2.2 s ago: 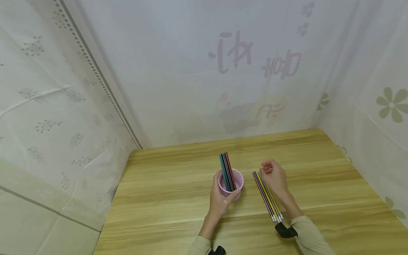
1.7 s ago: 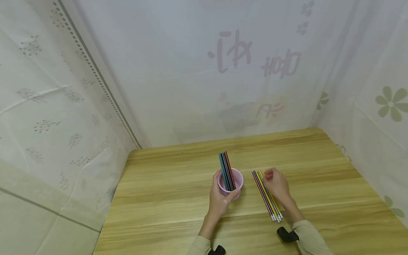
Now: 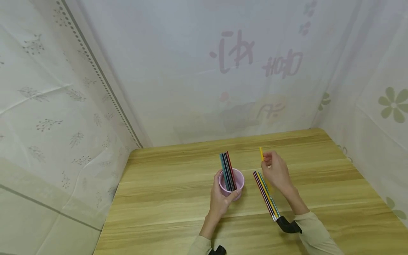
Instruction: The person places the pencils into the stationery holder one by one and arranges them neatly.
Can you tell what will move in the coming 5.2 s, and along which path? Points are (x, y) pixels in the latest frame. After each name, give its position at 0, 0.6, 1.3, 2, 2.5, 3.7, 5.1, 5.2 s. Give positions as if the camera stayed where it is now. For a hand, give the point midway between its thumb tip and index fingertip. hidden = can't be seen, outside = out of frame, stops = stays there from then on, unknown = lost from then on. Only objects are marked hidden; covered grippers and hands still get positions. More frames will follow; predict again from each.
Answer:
yellow pencil: (266, 172) (256, 161) (238, 153) (235, 163) (235, 170) stops
right hand: (261, 160) (252, 149) (236, 143) (230, 154) (230, 162) (254, 175) (262, 186) (262, 185)

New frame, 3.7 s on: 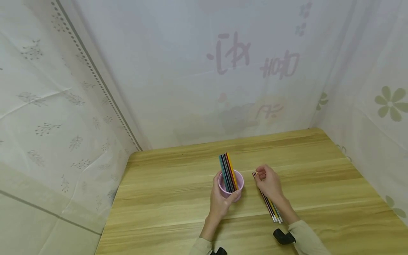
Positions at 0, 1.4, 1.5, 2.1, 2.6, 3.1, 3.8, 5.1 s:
teal pencil: (272, 199) (271, 195) (272, 194) (267, 183) (257, 173) (246, 163) (230, 160) (223, 174)
right hand: (253, 175) (262, 186) (261, 185) (257, 174) (249, 164) (239, 154) (225, 152) (219, 170)

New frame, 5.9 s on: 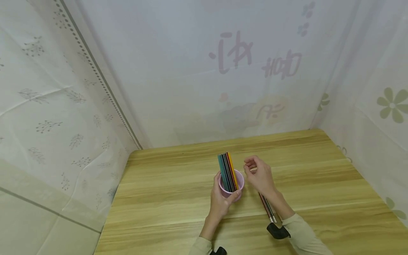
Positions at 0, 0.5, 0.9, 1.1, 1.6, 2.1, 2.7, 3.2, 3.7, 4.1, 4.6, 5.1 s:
yellow pencil: (270, 199) (270, 199) (270, 199) (270, 199) (271, 198) (273, 197) (266, 183) (260, 175) (253, 164) (245, 158) (237, 165) (235, 170)
right hand: (242, 166) (254, 171) (258, 177) (259, 180) (262, 186) (263, 185) (259, 172) (255, 163) (250, 153) (243, 149) (233, 154) (230, 160)

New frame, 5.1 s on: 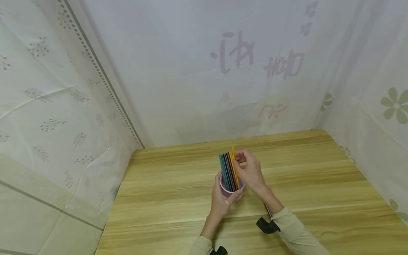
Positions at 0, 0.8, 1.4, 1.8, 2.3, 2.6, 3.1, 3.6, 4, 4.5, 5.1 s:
black striped pencil: (266, 198) (266, 198) (266, 198) (266, 198) (266, 197) (268, 197) (271, 195) (262, 177) (249, 163) (236, 158) (231, 167)
right hand: (231, 160) (236, 165) (250, 171) (255, 177) (257, 182) (258, 184) (260, 183) (256, 163) (244, 151) (232, 147) (225, 155)

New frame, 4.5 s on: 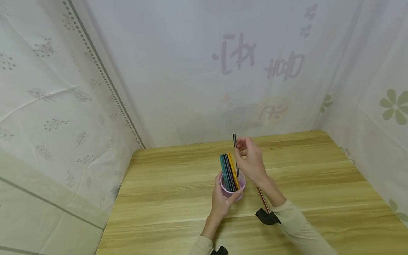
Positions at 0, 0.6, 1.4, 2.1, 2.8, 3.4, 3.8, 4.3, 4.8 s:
black striped pencil: (237, 158) (232, 167) (230, 173) stops
red striped pencil: (263, 199) (263, 199) (263, 199) (263, 199) (263, 199) (266, 198) (267, 195) (258, 182) (254, 159)
right hand: (232, 147) (225, 155) (226, 166) (242, 166) (253, 177) (256, 184) (255, 182) (250, 166) (249, 146)

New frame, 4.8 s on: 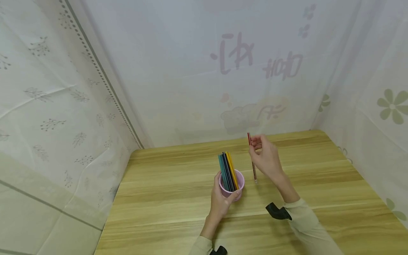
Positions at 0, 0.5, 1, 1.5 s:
red striped pencil: (252, 157) (236, 153) (229, 165) (229, 171)
right hand: (248, 145) (232, 141) (223, 153) (222, 161)

